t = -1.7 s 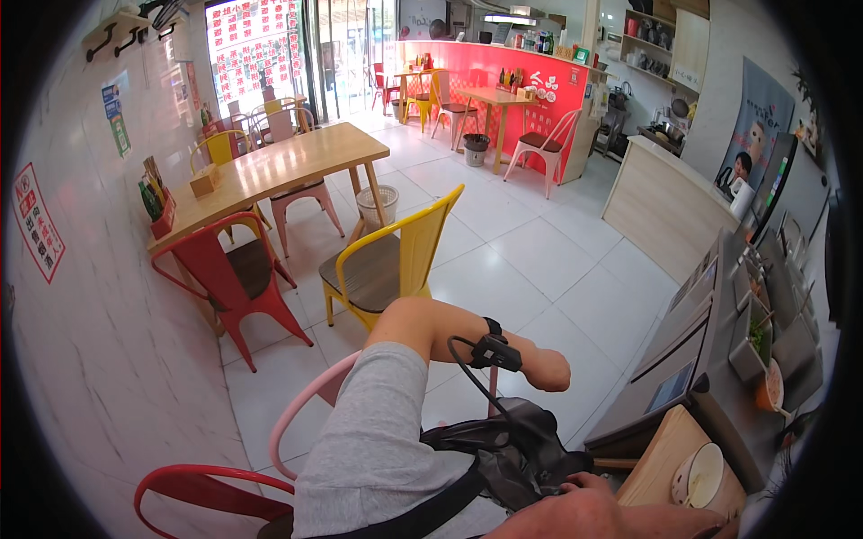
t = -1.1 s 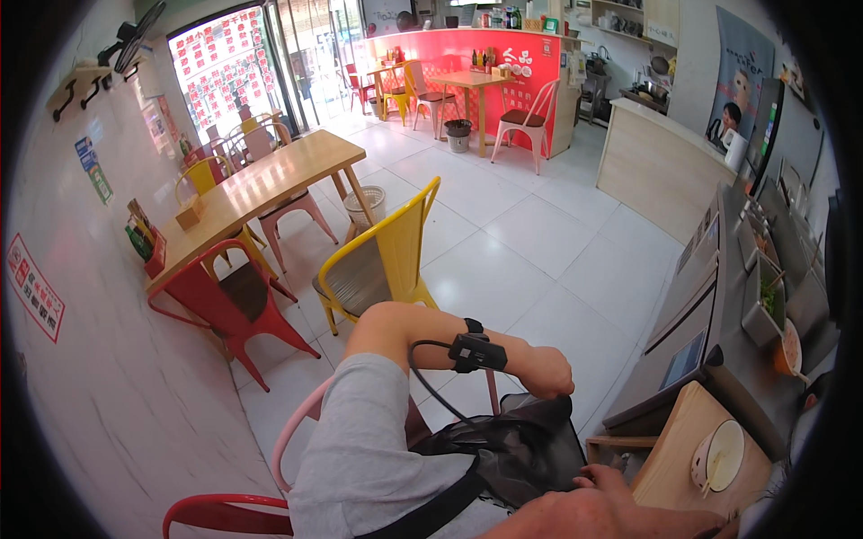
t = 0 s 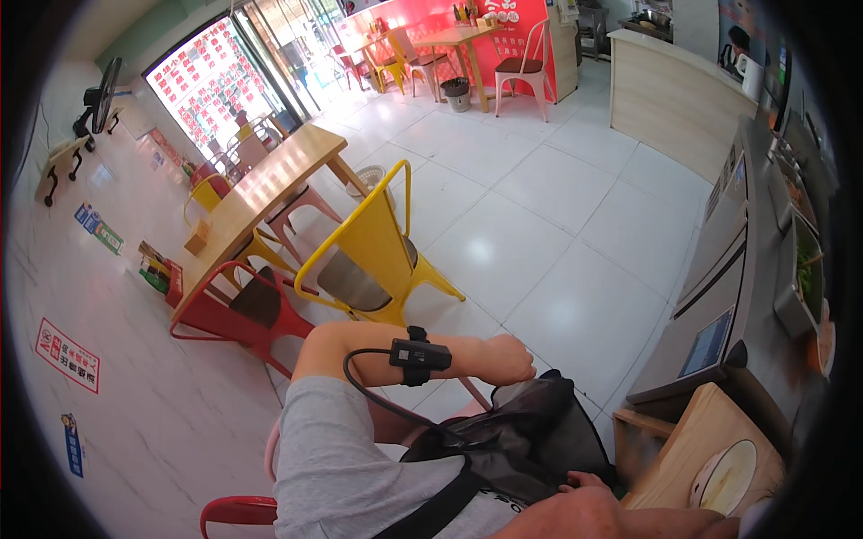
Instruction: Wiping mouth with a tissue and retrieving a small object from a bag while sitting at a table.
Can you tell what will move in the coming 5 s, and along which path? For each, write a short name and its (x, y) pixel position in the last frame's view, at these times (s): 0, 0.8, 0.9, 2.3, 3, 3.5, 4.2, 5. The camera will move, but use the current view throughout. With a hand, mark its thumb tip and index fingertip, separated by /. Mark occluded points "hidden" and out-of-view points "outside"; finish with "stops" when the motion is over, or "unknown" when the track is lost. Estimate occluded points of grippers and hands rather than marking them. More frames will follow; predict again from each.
black mesh bag: (526, 438) (512, 443) (514, 442) (511, 448) (504, 449) (515, 454) (510, 462) (507, 463)
crumpled white tissue: hidden hidden hidden (533, 282) hidden hidden (515, 416) hidden
left hand: (513, 377)/(515, 372) (533, 360)/(548, 356) (534, 355)/(551, 352) (542, 298)/(546, 285) (480, 403)/(480, 398) (471, 418)/(477, 415) (482, 428)/(500, 421) (485, 433)/(489, 425)

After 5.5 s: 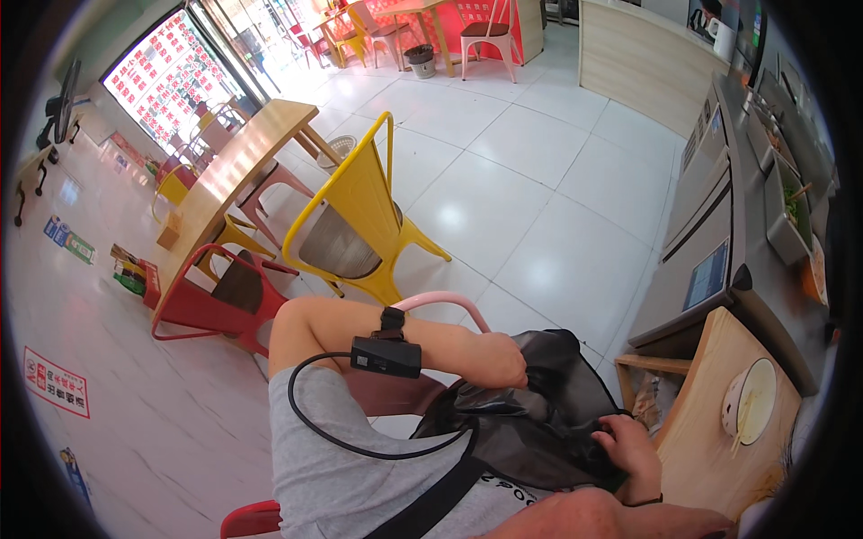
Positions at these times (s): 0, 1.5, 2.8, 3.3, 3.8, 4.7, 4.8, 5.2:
left hand: (496, 381)/(503, 377) (489, 387)/(496, 381) (505, 387)/(525, 372) (495, 386)/(509, 380) (494, 386)/(506, 380) (491, 410)/(495, 397) (488, 410)/(492, 396) (484, 399)/(492, 385)

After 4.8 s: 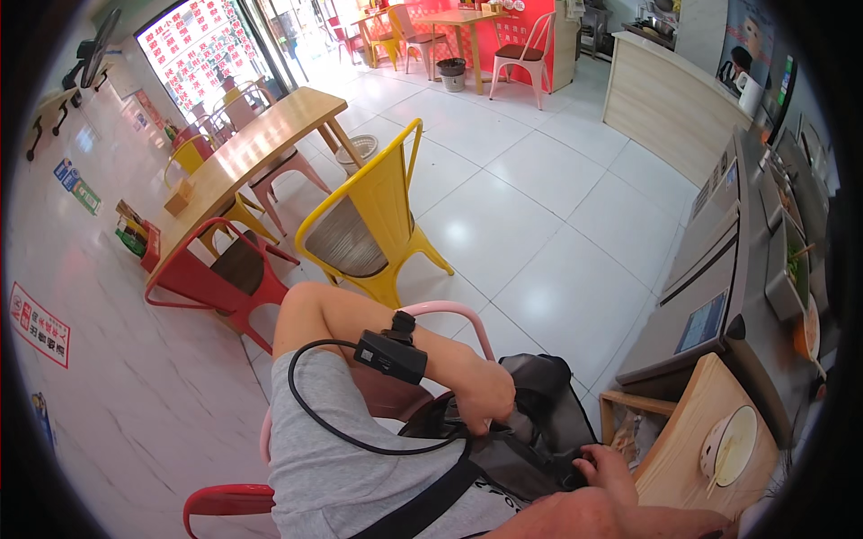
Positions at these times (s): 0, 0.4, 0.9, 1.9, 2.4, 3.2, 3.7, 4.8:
left hand: (476, 425)/(482, 412) (474, 413)/(483, 401) (480, 404)/(497, 400) (483, 411)/(495, 411) (474, 407)/(485, 405) (468, 409)/(482, 401) (473, 405)/(483, 399) (489, 416)/(492, 410)

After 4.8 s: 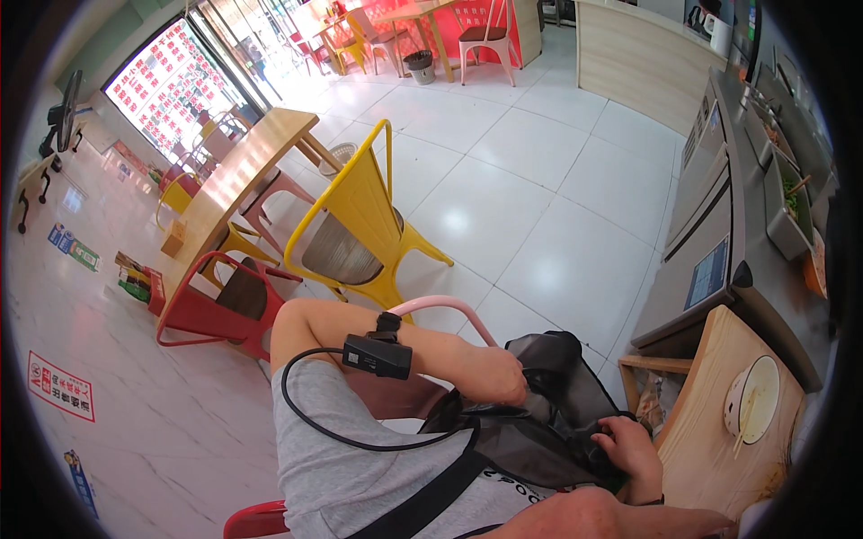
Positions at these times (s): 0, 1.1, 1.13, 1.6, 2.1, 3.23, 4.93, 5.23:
black mesh bag: (537, 415) (540, 397) (536, 396) (537, 398) (544, 378) (535, 405) stops
left hand: (499, 402)/(503, 396) (654, 474)/(619, 531) (645, 491)/outside (595, 506)/outside (569, 441)/(539, 522) (549, 482)/outside (550, 493)/outside (562, 485)/outside
right hand: (595, 438)/(604, 425) (596, 421)/(607, 409) (596, 420)/(607, 409) (601, 418)/(609, 410) (597, 412)/(605, 404) (602, 422)/(608, 413) stops

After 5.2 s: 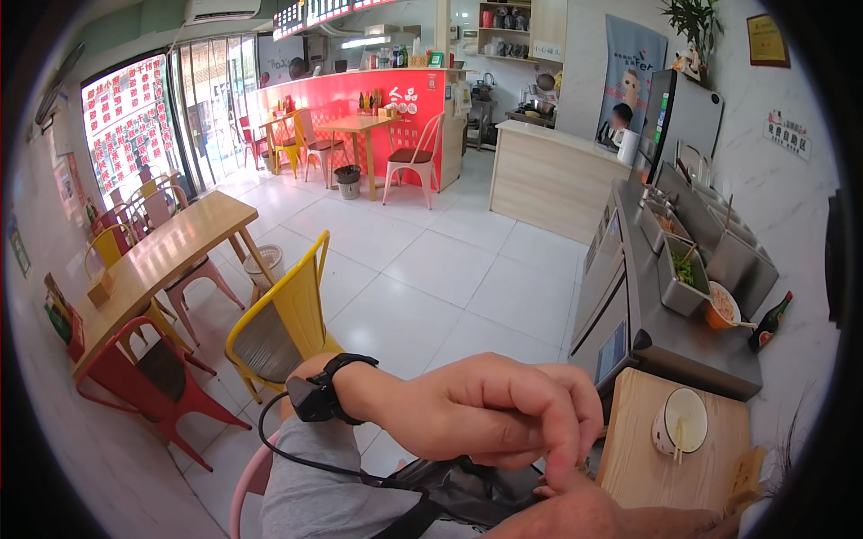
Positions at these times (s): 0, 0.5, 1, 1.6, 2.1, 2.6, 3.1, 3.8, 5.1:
black mesh bag: (465, 490) (466, 495) (466, 501) (464, 503) (465, 503) (466, 501) (475, 475) (470, 476) (466, 509)
left hand: (535, 443)/(544, 479) (542, 444)/(551, 480) (540, 450)/(547, 486) (536, 454)/(547, 491) (533, 454)/(543, 491) (533, 456)/(543, 488) (558, 348)/(573, 352) (581, 391)/(569, 380) (531, 477)/(550, 496)

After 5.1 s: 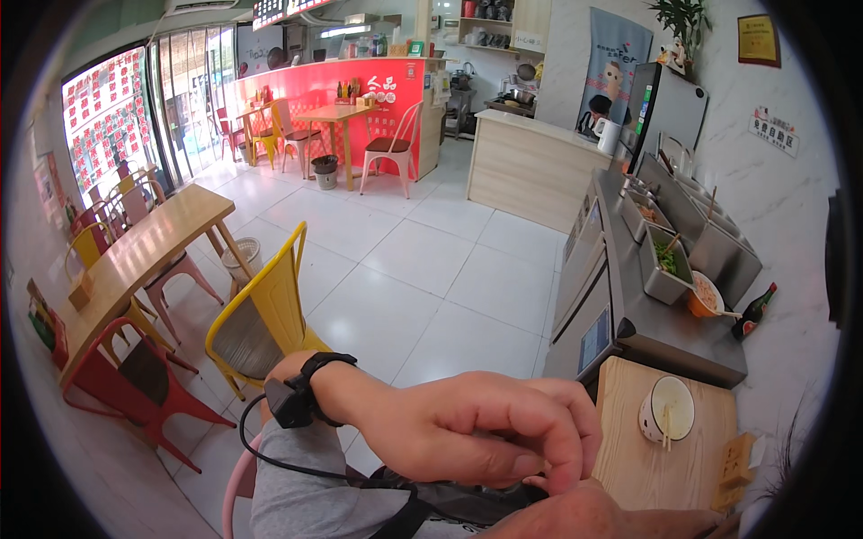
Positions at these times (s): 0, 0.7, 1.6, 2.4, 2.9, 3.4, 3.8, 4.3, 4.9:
black mesh bag: (456, 501) hidden (465, 498) (454, 492) (454, 483) (440, 480) (431, 478) (416, 482) (462, 463)
crumpled white tissue: hidden hidden hidden hidden (510, 427) (513, 437) (507, 435) (501, 432) (514, 408)
left hand: (527, 477)/(548, 495) (525, 470)/(544, 502) (531, 474)/(535, 491) (533, 499)/(543, 476) (524, 506)/(542, 481) (522, 497)/(536, 482) (504, 501)/(511, 508) (496, 492)/(501, 514) (545, 372)/(543, 390)

